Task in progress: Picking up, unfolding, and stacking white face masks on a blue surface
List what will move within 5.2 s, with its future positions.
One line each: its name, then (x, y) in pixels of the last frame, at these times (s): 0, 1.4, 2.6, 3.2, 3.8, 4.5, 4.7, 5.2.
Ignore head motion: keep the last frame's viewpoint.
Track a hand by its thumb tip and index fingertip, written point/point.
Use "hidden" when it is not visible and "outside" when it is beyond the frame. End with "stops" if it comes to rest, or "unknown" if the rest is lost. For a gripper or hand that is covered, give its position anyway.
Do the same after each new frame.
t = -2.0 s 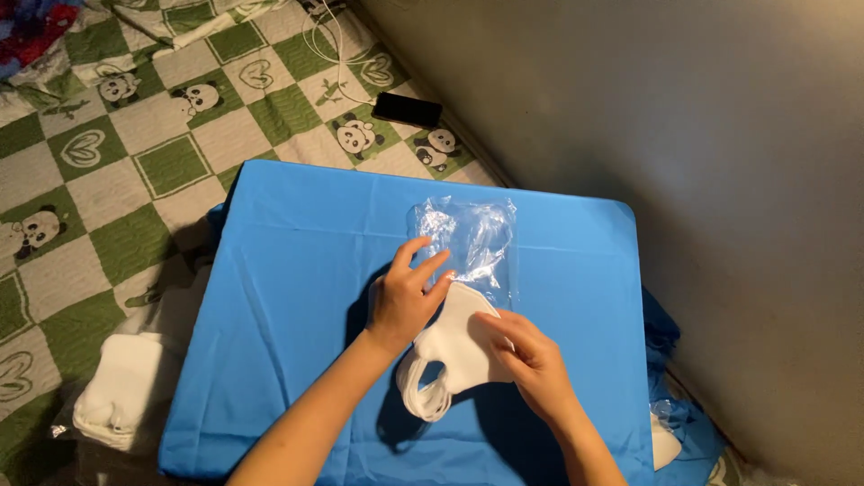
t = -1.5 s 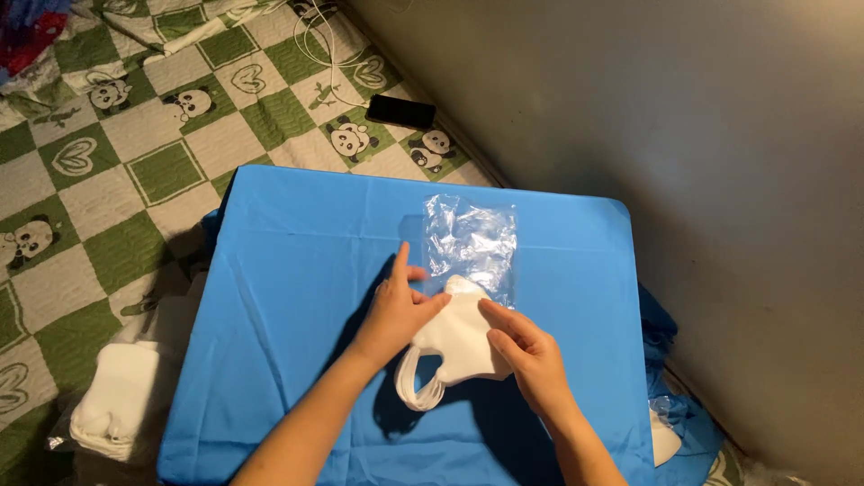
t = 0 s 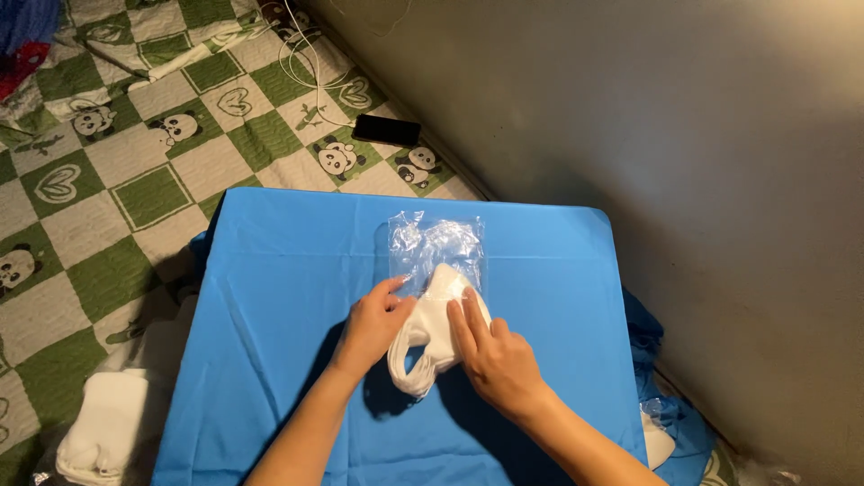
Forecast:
stack of white face masks: (435, 324) (419, 238) (423, 245) (427, 244) (430, 251) (435, 243) stops
clear plastic bag: (437, 251) (415, 249) (419, 251) (422, 251) (423, 260) stops
left hand: (410, 300)/(406, 283) (416, 328)/(412, 249) (423, 298)/(432, 282) (410, 287)/(403, 261) (432, 317)/(420, 270) (419, 292)/(420, 239) (409, 278)/(420, 239) (426, 299)/(440, 249)
right hand: (476, 338)/(454, 304) (423, 272)/(386, 227) (446, 310)/(444, 268) (447, 307)/(450, 268) (459, 322)/(460, 300) (439, 279)/(443, 249) (456, 283)/(445, 253) (461, 315)/(446, 276)

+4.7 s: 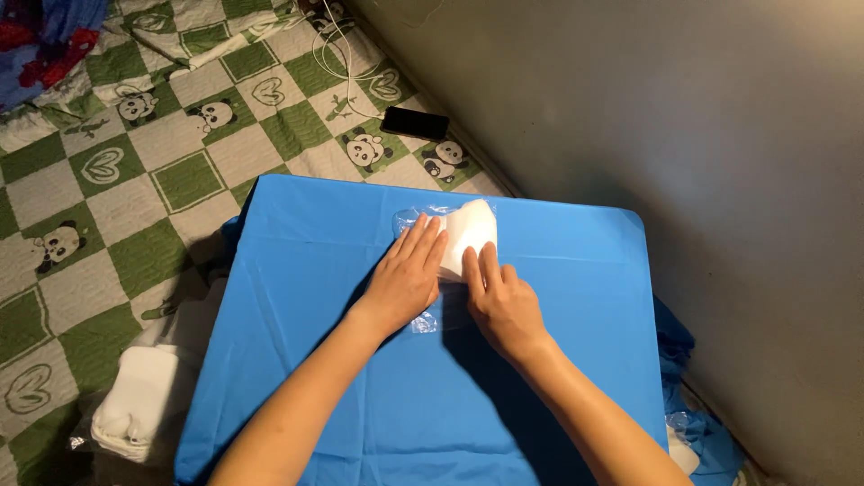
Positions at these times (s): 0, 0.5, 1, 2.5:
left hand: (432, 273)/(445, 234) (449, 295)/(465, 244) (437, 315)/(439, 290) (424, 281)/(402, 242)
right hand: (480, 280)/(470, 249) (484, 312)/(470, 273) (497, 352)/(483, 312) (491, 278)/(496, 276)

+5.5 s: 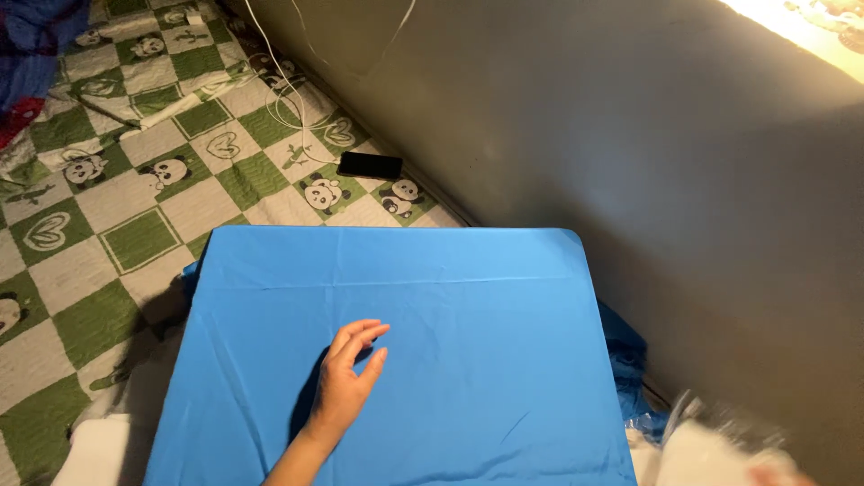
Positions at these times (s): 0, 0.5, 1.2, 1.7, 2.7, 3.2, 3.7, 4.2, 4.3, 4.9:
stack of white face masks: hidden (485, 360) (436, 299) (447, 300) (524, 292) (532, 286) (522, 282) stops
clear plastic bag: hidden (497, 335) (452, 297) (441, 298) (271, 311) (285, 306) (271, 306) stops
white face mask: hidden hidden hidden hidden hidden hidden (534, 292) (444, 315) stops
left hand: (382, 352)/(389, 329) (450, 343)/(447, 300) (400, 350)/(392, 317) (425, 311)/(411, 288) (269, 266)/(253, 256) (286, 270)/(251, 239) (420, 330)/(418, 301) (388, 316)/(391, 298) (385, 316)/(391, 303) (381, 317)/(386, 309)

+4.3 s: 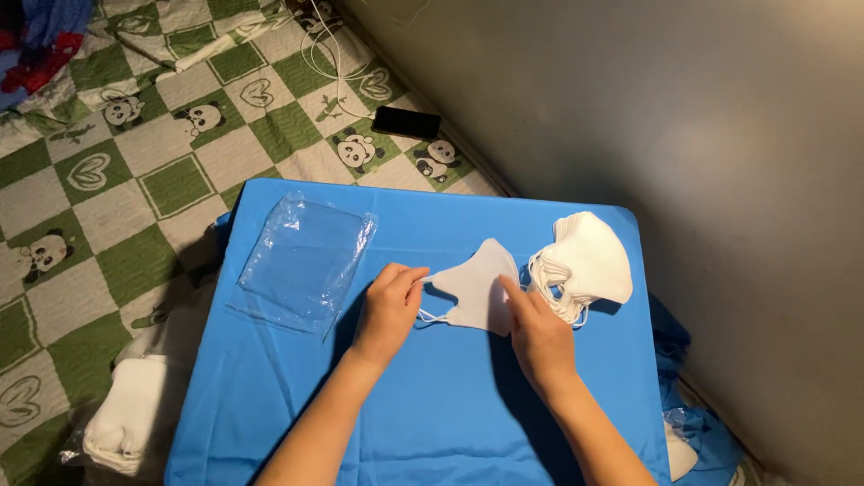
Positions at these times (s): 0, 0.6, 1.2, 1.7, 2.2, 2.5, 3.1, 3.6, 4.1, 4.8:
white face mask: hidden hidden (592, 258) (610, 254) (609, 259) (608, 264) (505, 290) (499, 287) (479, 289) (475, 289)
left hand: (418, 284)/(426, 272) (414, 285)/(420, 278) (420, 288)/(420, 273) (418, 286)/(420, 271) (417, 284)/(418, 268) (419, 281)/(420, 263) (435, 295)/(437, 271) (415, 289)/(415, 266) stops
right hand: (513, 305)/(503, 280) (504, 305)/(497, 292) (594, 280)/(641, 256) (621, 269)/(651, 250) (642, 269)/(654, 262) (652, 282)/(653, 278) (539, 308)/(541, 301) (533, 298)/(545, 272) (515, 302)/(512, 277) (512, 301)/(501, 288)

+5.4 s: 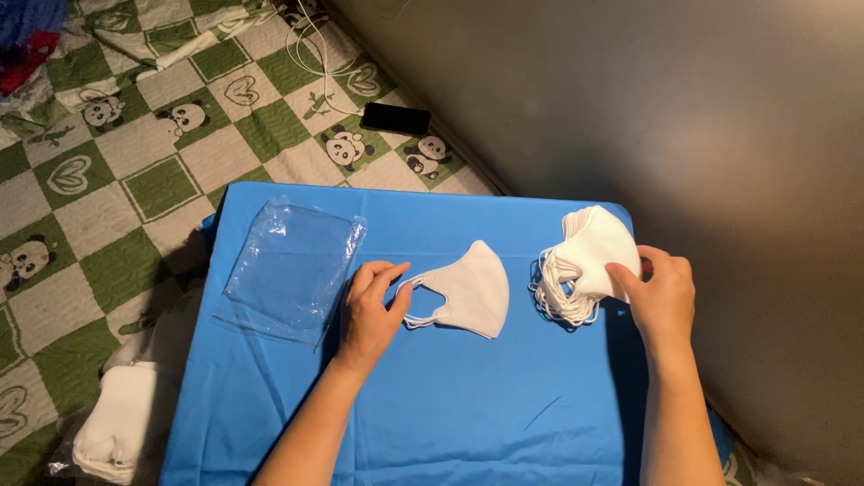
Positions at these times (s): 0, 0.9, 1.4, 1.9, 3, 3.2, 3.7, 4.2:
white face mask: (601, 251) (592, 275) (473, 284) stops
white face mask: hidden hidden (604, 250) (604, 250) (604, 250) (603, 249) (606, 251) (585, 271)
right hand: (609, 267)/(641, 254) (637, 296)/(631, 284) (513, 297)/(521, 262) (501, 300)/(502, 266) (612, 266)/(652, 249) (609, 268)/(646, 253) (644, 260)/(646, 261) (637, 281)/(635, 272)

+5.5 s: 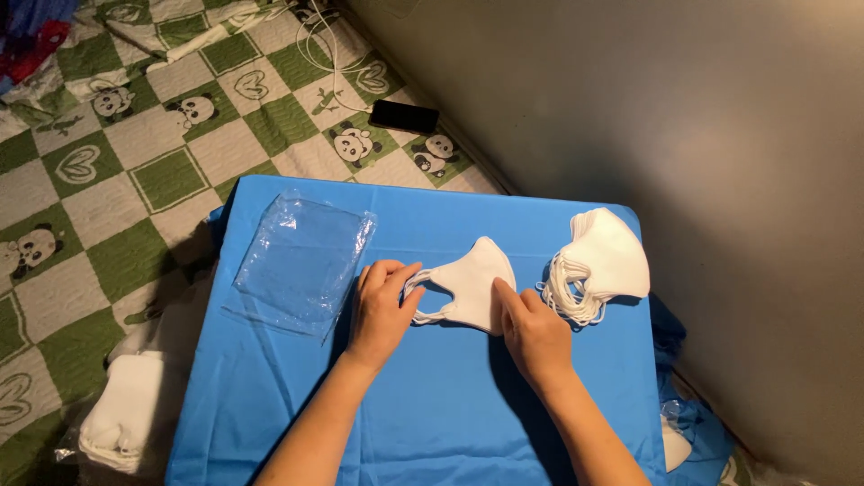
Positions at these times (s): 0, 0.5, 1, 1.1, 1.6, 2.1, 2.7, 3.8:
white face mask: (609, 254) (609, 254) (605, 256) (606, 256) (608, 254) (565, 289) (479, 283) (478, 287)
left hand: (421, 290)/(418, 268) (426, 284)/(414, 261) (420, 283)/(415, 263) (420, 282)/(415, 263) (419, 282)/(415, 263) (444, 319)/(438, 261) (415, 285)/(418, 262) (416, 280)/(409, 257)
right hand: (509, 300)/(499, 286) (616, 271)/(655, 246) (629, 264)/(644, 264) (633, 262)/(643, 263) (649, 252)/(654, 242) (616, 297)/(615, 288) (516, 292)/(517, 260) (594, 270)/(617, 245)

